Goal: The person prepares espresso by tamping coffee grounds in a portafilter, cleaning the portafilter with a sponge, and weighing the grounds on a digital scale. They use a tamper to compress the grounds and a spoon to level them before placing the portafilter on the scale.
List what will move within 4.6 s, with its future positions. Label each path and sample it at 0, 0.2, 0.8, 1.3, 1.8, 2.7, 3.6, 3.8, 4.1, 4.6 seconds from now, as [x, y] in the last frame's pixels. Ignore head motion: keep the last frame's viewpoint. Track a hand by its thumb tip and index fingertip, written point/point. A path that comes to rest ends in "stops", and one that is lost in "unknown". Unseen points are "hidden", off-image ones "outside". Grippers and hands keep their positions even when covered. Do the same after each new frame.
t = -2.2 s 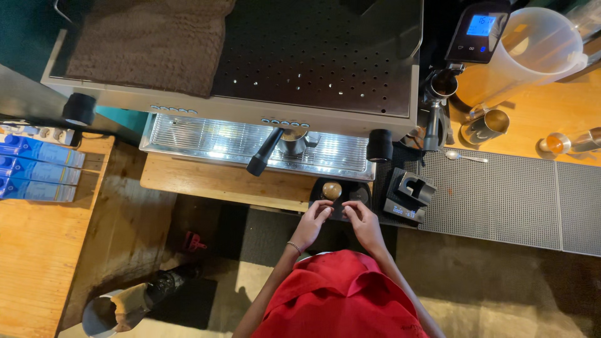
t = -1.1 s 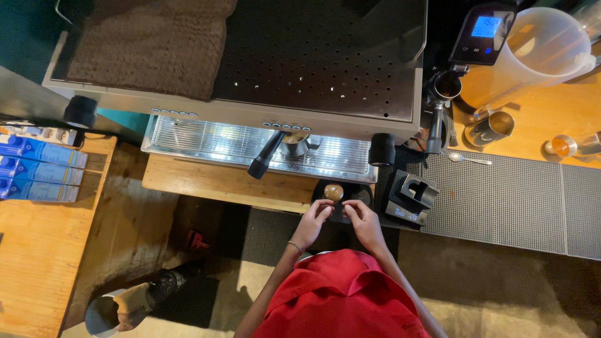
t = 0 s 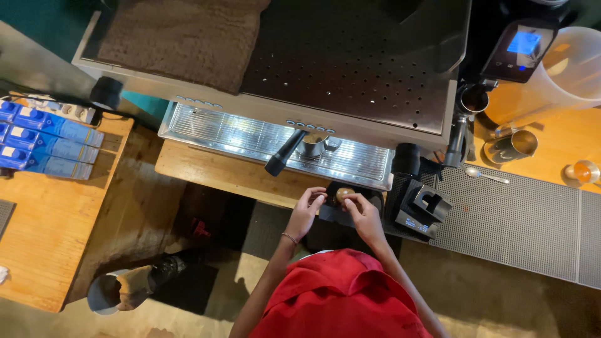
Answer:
steel portafilter with black handle: [288, 149] [288, 149] [288, 149] [288, 149] [288, 149] [288, 149] [279, 148] [280, 147] [272, 136] [284, 152]
steel pitcher with espresso: [314, 145] [314, 145] [314, 143] [327, 151] [360, 158] stops
left hand: [322, 197]/[325, 190] [308, 183]/[306, 173] [312, 152]/[291, 126] [325, 167]/[311, 137] [354, 176]/[341, 143] [272, 185]/[271, 170] [249, 166]/[252, 154] [256, 164]/[259, 153] [262, 173]/[263, 160] [255, 181]/[255, 170]
right hand: [346, 201]/[342, 196] [339, 192]/[335, 187] [333, 148]/[340, 140] [357, 155]/[357, 148] [384, 163]/[381, 163] [308, 152]/[299, 150] [297, 128]/[283, 135] [299, 128]/[283, 135] [291, 121]/[270, 131] [288, 139]/[278, 151]

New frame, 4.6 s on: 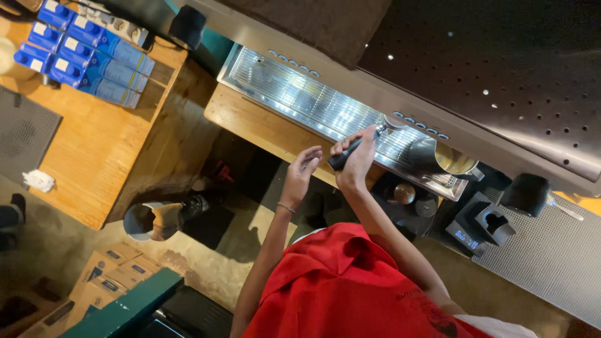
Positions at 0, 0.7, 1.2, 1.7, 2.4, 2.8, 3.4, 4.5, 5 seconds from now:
steel portafilter with black handle: [366, 140] [346, 142] [257, 164] [151, 209] [123, 213] [125, 215] [129, 223] [133, 223] [115, 231]
yellow-brown cleaning cloth: [165, 220] [165, 220] [165, 220] [165, 220] [155, 224] [166, 218] [180, 227] [162, 229] [144, 223]
left hand: [318, 159]/[320, 147] [298, 169]/[298, 157] [237, 191]/[234, 181] [156, 228]/[155, 220] [123, 221]/[145, 225] [143, 227]/[148, 225] [147, 240]/[152, 236] [134, 246]/[140, 242] [129, 237]/[130, 237]
right hand: [374, 127]/[358, 137] [350, 138]/[336, 149] [259, 164]/[256, 177] [152, 207]/[163, 219] [123, 214]/[139, 219] [128, 216]/[142, 219] [133, 228]/[138, 217] [138, 225]/[149, 225] [112, 225]/[128, 232]

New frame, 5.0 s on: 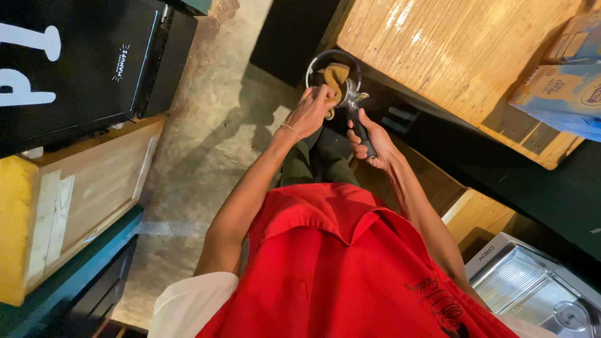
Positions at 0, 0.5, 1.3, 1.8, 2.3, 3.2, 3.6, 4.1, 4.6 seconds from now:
yellow-brown cleaning cloth: [335, 82] [328, 94] [328, 93] [339, 84] [339, 87] [339, 86] [349, 88] [336, 89] [333, 89]
left hand: [334, 105]/[332, 102] [321, 80]/[323, 83] [326, 83]/[321, 81] [340, 111]/[337, 89] [346, 95]/[335, 97] [348, 85]/[343, 77] [347, 94]/[353, 79] [338, 86]/[335, 90] [337, 83]/[336, 89]
right hand: [362, 106]/[349, 124] [343, 112]/[341, 125] [366, 111]/[354, 123] [360, 107]/[350, 124] [356, 105]/[346, 123] [375, 114]/[359, 129] [364, 118]/[351, 133] [371, 114]/[355, 130] [357, 103]/[350, 120]

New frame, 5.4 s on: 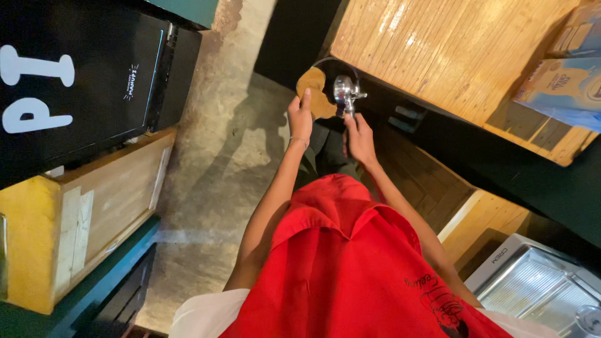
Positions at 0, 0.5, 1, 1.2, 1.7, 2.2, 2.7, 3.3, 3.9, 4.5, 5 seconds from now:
steel portafilter with black handle: [348, 108] [359, 112] [352, 111] [365, 112] [349, 113] [373, 120] [348, 120] [350, 123] [394, 177] [427, 308] outside
yellow-brown cleaning cloth: [315, 92] [344, 90] [329, 102] [332, 96] [332, 107] [334, 96] [319, 101] [321, 97] [321, 92] stops
left hand: [309, 91]/[299, 98] [344, 108]/[336, 108] [326, 79]/[330, 79] [324, 79]/[330, 81] [330, 80]/[335, 82] [333, 84]/[336, 97] [315, 98]/[312, 90] [318, 93]/[320, 80] [406, 151]/[426, 132] [457, 307]/[462, 302] outside
right hand: [345, 115]/[344, 125] [363, 109]/[352, 128] [351, 124]/[360, 127] [370, 115]/[357, 128] [348, 126]/[351, 136] [368, 133]/[373, 138] [343, 134]/[357, 135] [355, 131]/[346, 139] [414, 194]/[394, 191] outside/[427, 325] outside

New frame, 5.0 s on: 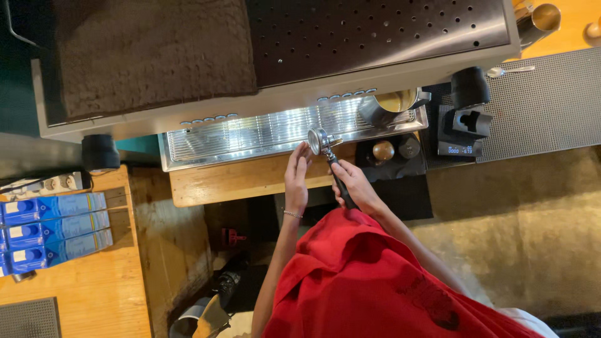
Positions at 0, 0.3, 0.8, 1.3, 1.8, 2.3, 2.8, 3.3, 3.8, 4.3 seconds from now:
steel portafilter with black handle: [330, 157] [336, 131] [335, 122] [340, 124] [345, 134] stops
steel portafilter with fresh coffee grounds: hidden hidden hidden hidden [488, 17] [488, 17] [488, 17] [485, 15] [475, 25] [489, 99]
left hand: [304, 158]/[304, 143] [307, 146]/[309, 132] [314, 146]/[325, 141] [332, 156]/[341, 157] [392, 183]/[397, 183] [461, 148]/[466, 146] [463, 110]/[468, 107] [461, 88]/[466, 85] [464, 84]/[469, 81] [458, 114]/[462, 111]
right hand: [333, 165]/[328, 173] [332, 142]/[339, 141] [325, 123]/[339, 119] [339, 132]/[350, 120] [417, 161]/[419, 155] [502, 122]/[502, 113] [505, 101]/[502, 95] [499, 40]/[502, 30] [483, 41]/[479, 42] [498, 109]/[496, 110]

